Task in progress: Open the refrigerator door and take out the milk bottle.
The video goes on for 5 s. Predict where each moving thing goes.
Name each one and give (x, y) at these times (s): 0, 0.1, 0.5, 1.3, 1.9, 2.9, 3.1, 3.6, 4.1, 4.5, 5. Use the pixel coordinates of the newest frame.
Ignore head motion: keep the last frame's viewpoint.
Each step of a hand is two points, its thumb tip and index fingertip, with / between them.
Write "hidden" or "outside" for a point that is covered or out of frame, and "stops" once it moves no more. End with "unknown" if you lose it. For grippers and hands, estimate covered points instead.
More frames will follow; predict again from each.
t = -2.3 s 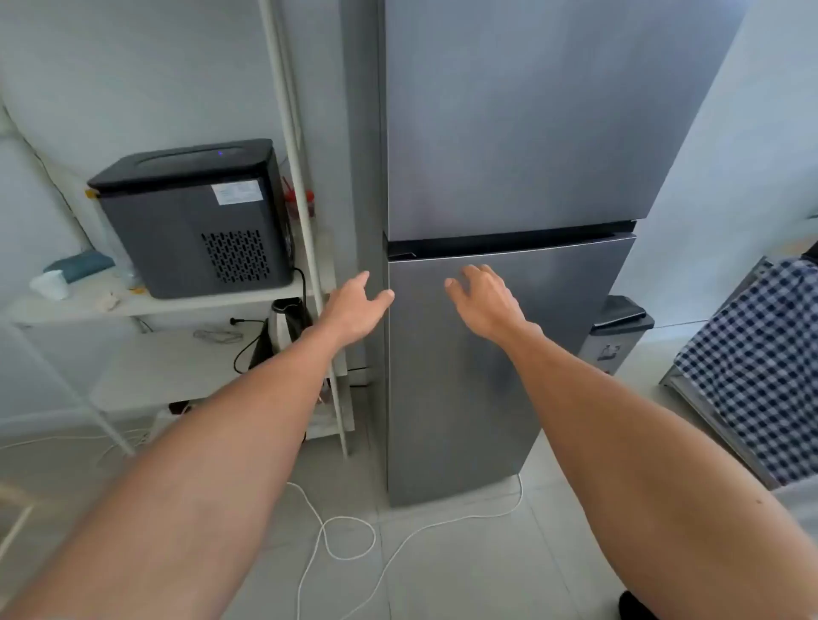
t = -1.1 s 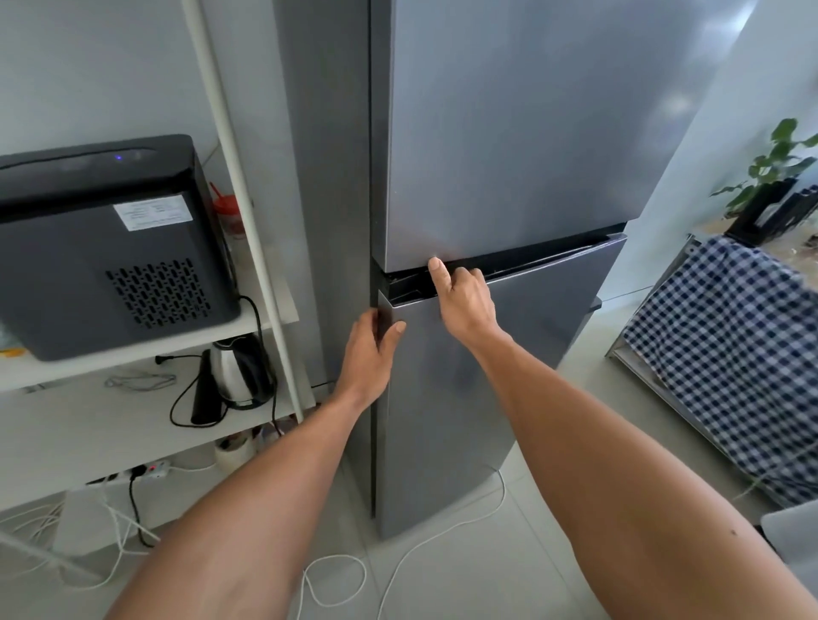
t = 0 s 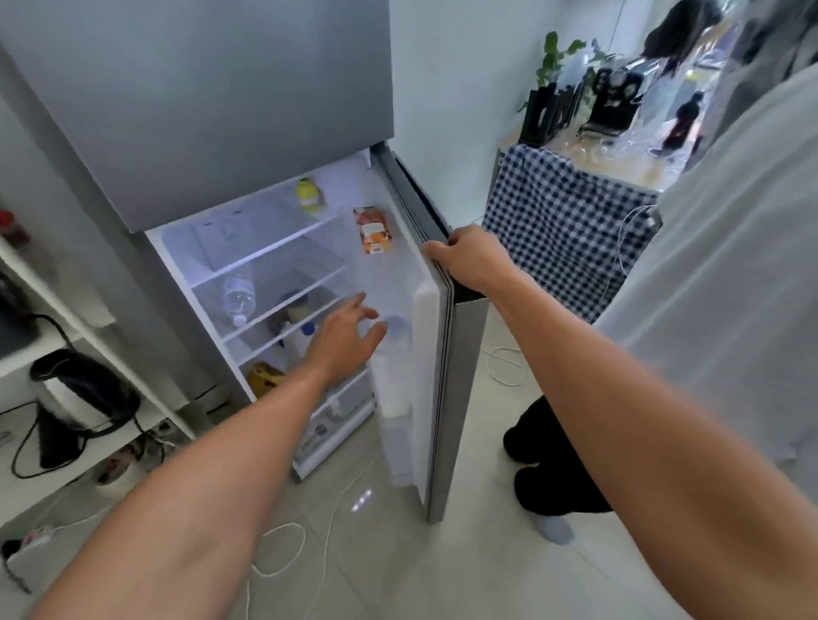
gray lower refrigerator door: (428, 339) (434, 327) (443, 299) (435, 292) (438, 300) (334, 367) (310, 363) (303, 330) (309, 312) (291, 343) (291, 343)
white plastic milk bottle: (395, 373) (395, 373) (395, 373) (443, 337) (416, 348) (170, 394) (126, 382) (105, 340) (112, 338) (129, 326) (203, 346)
blue bottle cap: (395, 326) (395, 326) (395, 326) (445, 294) (388, 306) (143, 314) (89, 302) (53, 267) (57, 266) (79, 250) (180, 264)
left hand: (384, 322)/(377, 318) (409, 321)/(403, 321) (457, 315)/(457, 310) (447, 321)/(462, 353) (383, 306)/(407, 341) (179, 306)/(203, 336) (138, 303)/(153, 339) (72, 288)/(82, 326) (67, 287)/(72, 324) (94, 269)/(102, 304) (241, 265)/(237, 302)
right hand: (428, 244)/(449, 263) (460, 240)/(476, 260) (529, 223)/(538, 241) (531, 225)/(543, 239) (523, 226)/(534, 245) (294, 291)/(330, 291) (254, 293)/(280, 296) (204, 272)/(200, 245) (213, 282)/(180, 234) (218, 322)/(209, 350) (328, 335)/(309, 355)

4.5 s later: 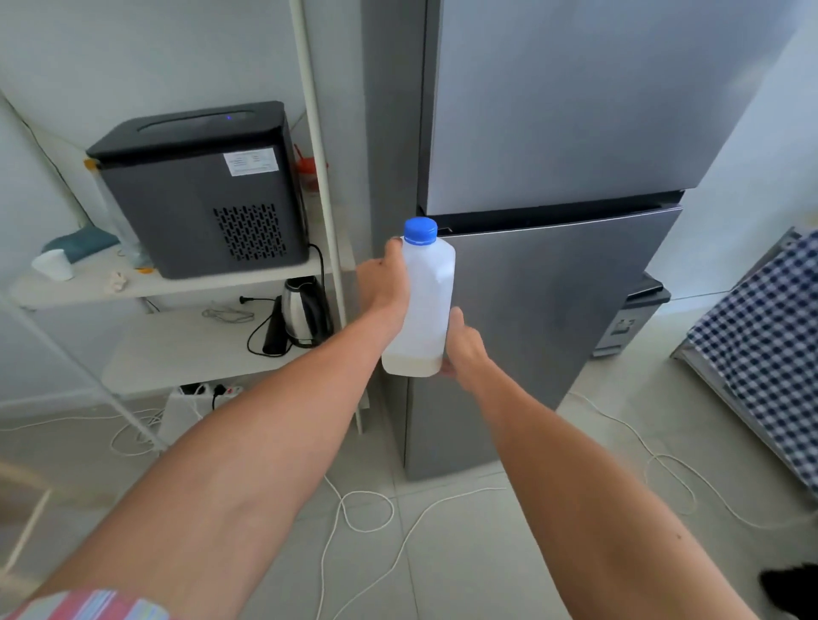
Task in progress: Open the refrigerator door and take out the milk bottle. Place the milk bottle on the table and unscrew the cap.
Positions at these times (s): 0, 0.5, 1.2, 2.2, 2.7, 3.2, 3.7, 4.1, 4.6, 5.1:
white plastic milk bottle: (419, 304) (518, 360) outside hidden hidden hidden hidden hidden hidden hidden
blue bottle cap: (421, 230) (550, 280) outside hidden hidden hidden hidden hidden hidden hidden
left hand: (402, 241)/(394, 272) (522, 285)/(502, 317) outside unknown
right hand: (453, 317)/(432, 337) (553, 379)/(518, 387) outside unknown

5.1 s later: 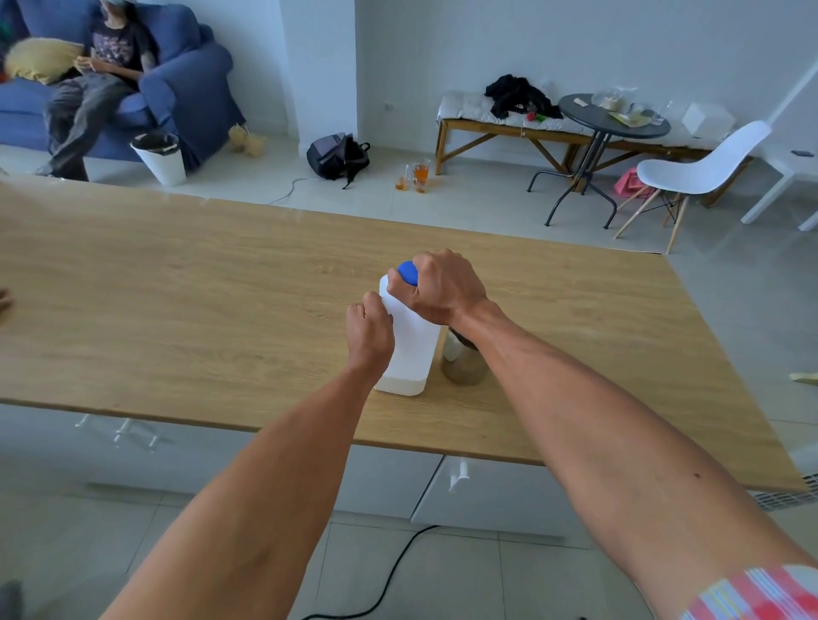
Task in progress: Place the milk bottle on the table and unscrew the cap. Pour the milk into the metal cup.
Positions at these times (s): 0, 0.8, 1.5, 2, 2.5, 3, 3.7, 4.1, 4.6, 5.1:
white plastic milk bottle: (409, 339) (408, 336) (408, 334) (410, 332) (411, 333) (413, 334) (410, 330) (405, 350) (398, 359) (392, 358)
blue bottle cap: (410, 272) (409, 270) (465, 300) (469, 400) (467, 403) stops
left hand: (374, 305)/(370, 320) (369, 305)/(378, 318) (372, 305)/(376, 322) (373, 307)/(374, 324) (373, 307)/(374, 324) (385, 289)/(375, 324) (397, 267)/(385, 294) (429, 286)/(411, 310) (435, 299)/(420, 324) (440, 305)/(426, 329)
right hand: (393, 271)/(431, 286) (381, 275)/(429, 269) (448, 304)/(477, 292) (454, 406)/(468, 391) (457, 399)/(477, 390) (521, 337)/(507, 345) (495, 363)/(485, 374) stops

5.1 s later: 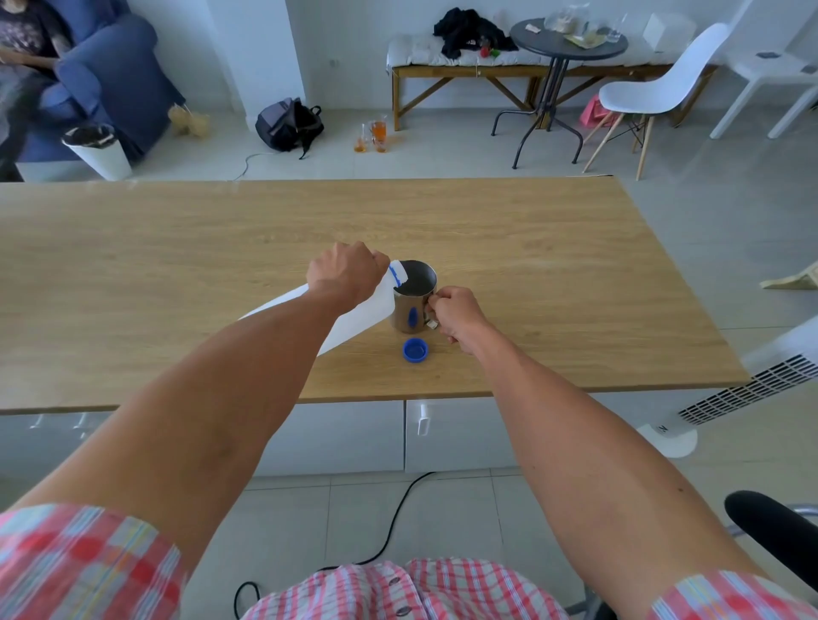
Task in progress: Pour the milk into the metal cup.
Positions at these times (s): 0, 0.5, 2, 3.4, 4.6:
white plastic milk bottle: (326, 311) (311, 299) (305, 292) stops

